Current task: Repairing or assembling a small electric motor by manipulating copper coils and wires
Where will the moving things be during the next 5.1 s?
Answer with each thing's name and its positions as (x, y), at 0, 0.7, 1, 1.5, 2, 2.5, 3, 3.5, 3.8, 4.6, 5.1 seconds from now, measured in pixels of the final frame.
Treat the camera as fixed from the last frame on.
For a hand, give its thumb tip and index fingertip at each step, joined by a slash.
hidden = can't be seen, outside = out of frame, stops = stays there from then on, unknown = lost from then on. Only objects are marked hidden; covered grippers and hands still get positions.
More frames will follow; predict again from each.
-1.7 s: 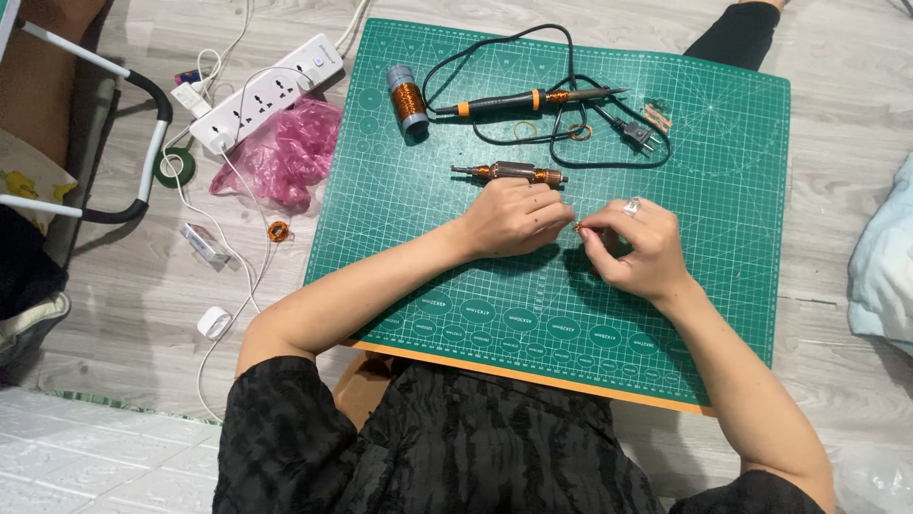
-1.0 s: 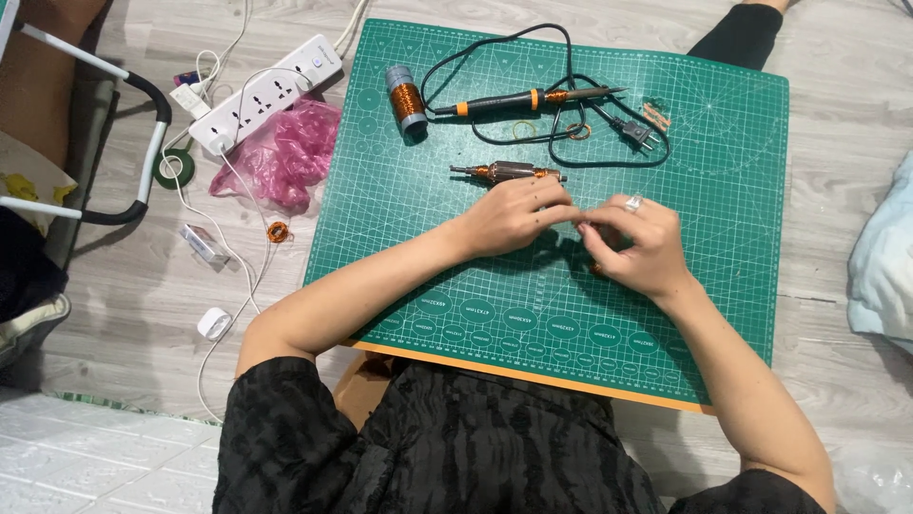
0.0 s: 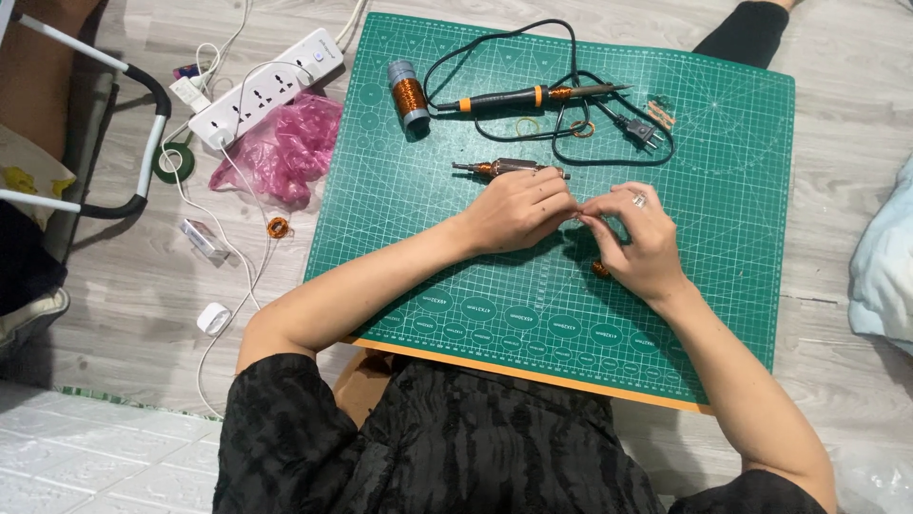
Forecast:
loose coil of thin copper wire: (578, 216) (577, 217) (578, 213) (591, 200) (592, 207) (590, 211) (594, 208) (592, 208) (588, 205) (585, 204) (599, 198)
left hand: (575, 212)/(562, 210) (573, 215)/(565, 214) (570, 212)/(561, 209) (563, 187)/(566, 189) (572, 201)/(571, 204) (561, 192)/(567, 192) (579, 212)/(579, 212) (587, 226)/(590, 211) (583, 228)/(591, 206) (572, 194)/(579, 190) (581, 226)/(590, 218)
right hand: (584, 216)/(584, 216) (578, 219)/(575, 223) (588, 211)/(585, 215) (612, 198)/(608, 202) (585, 211)/(588, 199) (590, 202)/(588, 200) (599, 196)/(597, 192) (596, 197)/(598, 194) (590, 200)/(593, 195) (585, 204)/(588, 201) (600, 193)/(603, 188)

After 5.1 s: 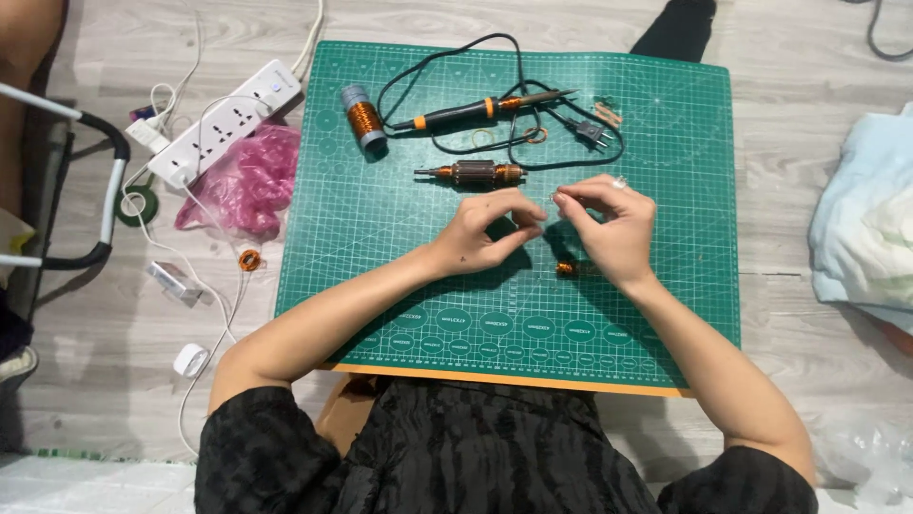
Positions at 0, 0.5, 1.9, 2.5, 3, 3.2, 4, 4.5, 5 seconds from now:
loose coil of thin copper wire: (556, 201) (554, 211) (550, 212) (540, 225) (542, 231) (552, 227) (543, 234) (546, 220) (554, 202)
left hand: (541, 230)/(548, 222) (530, 199)/(540, 181) (533, 230)/(553, 218) (537, 227)/(527, 233) (543, 219)/(546, 221) (541, 215)/(543, 217) (543, 226)/(541, 228) (542, 233)/(542, 230) (539, 226)/(540, 225)
right hand: (557, 196)/(559, 191) (558, 208)/(559, 202) (555, 215)/(556, 205) (547, 231)/(544, 223) (544, 244)/(543, 236) (551, 240)/(546, 225) (542, 244)/(541, 238) (550, 228)/(550, 217) (560, 202)/(555, 191)

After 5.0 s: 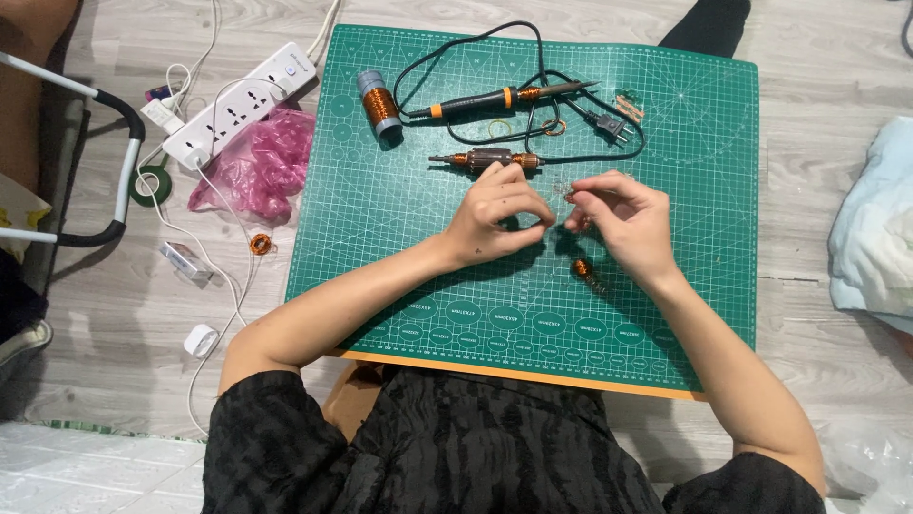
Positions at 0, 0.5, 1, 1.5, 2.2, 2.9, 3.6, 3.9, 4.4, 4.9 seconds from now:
loose coil of thin copper wire: (569, 197) (549, 246) (573, 204) (572, 228) (559, 249) (585, 196) (572, 209) (576, 192) (578, 212) (592, 222)
small tightly wound copper coil: (581, 267) (581, 267) (581, 267) (581, 267) (581, 267) (579, 279) (591, 293) stops
left hand: (553, 221)/(555, 220) (539, 198)/(553, 196) (529, 225)/(532, 235) (550, 200)/(541, 195) (549, 209)/(560, 204) (554, 219)/(539, 223) (543, 215)/(544, 220) (555, 217)/(550, 217) (546, 193)/(553, 188) (546, 201)/(549, 199)
right hand: (575, 197)/(570, 186) (560, 240)/(549, 229) (574, 206)/(574, 193) (584, 223)/(576, 212) (565, 251)/(563, 233) (599, 190)/(591, 179) (567, 214)/(567, 196) (581, 195)/(580, 178) (586, 213)/(583, 194) (555, 233)/(566, 218)

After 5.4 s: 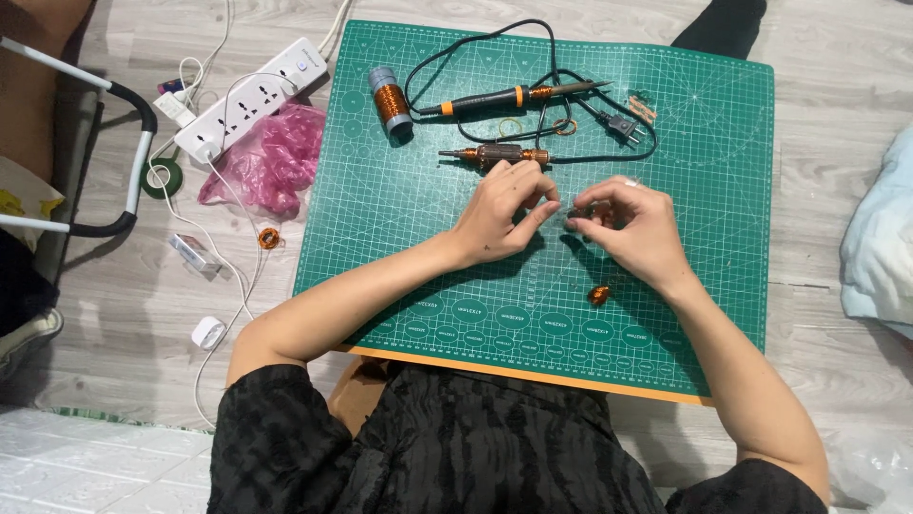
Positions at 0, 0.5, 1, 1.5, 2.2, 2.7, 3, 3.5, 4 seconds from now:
loose coil of thin copper wire: (598, 214) (600, 185) (602, 183) (596, 186) (597, 193) (576, 223) (578, 218) (601, 188) (605, 214)
left hand: (560, 204)/(555, 204) (557, 195)/(561, 188) (553, 189)/(567, 189) (548, 195)/(567, 196) (562, 206)/(559, 207) (551, 181)/(549, 183) (547, 195)/(547, 197) (560, 222)/(554, 233) (564, 213)/(572, 191)
right hand: (573, 223)/(574, 204) (604, 185)/(609, 168) (612, 178)/(619, 166) (608, 182)/(615, 176) (604, 188)/(605, 178) (573, 238)/(572, 205) (572, 229)/(575, 208) (611, 182)/(616, 165) (614, 209)/(609, 193)

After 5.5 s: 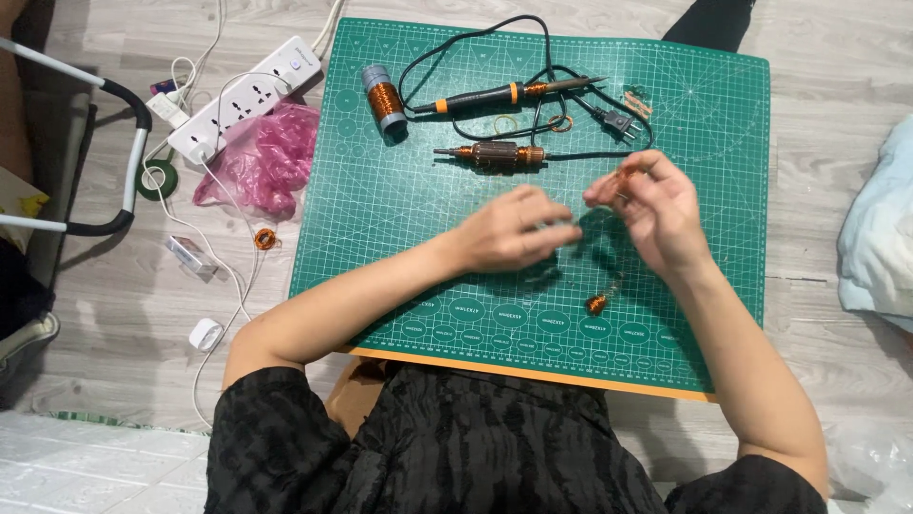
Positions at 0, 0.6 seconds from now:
loose coil of thin copper wire: (623, 181) (763, 122)
small tightly wound copper coil: (596, 304) (628, 280)
right hand: (632, 179)/(622, 167) (790, 121)/(784, 117)

